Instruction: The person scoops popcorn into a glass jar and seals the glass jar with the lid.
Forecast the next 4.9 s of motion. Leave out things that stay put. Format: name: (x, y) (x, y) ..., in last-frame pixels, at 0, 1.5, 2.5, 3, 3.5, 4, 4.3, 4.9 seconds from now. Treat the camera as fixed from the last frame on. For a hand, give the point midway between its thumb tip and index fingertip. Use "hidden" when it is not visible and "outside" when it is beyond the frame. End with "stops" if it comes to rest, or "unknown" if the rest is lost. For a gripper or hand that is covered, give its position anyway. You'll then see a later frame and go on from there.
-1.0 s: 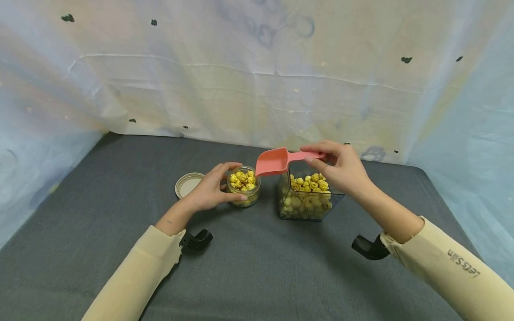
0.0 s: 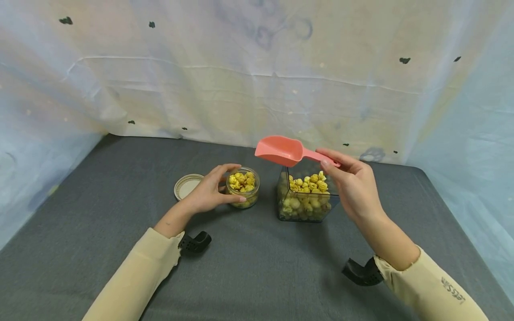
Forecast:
pink plastic scoop: (292, 151) (326, 171) (319, 180) (316, 183) stops
right hand: (316, 154) (349, 175) (339, 178) (338, 174) (338, 168) (331, 162) (327, 155) (314, 151)

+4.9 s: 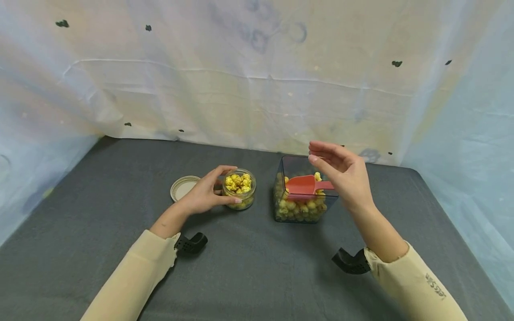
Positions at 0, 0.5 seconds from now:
right hand: (309, 153) (286, 155)

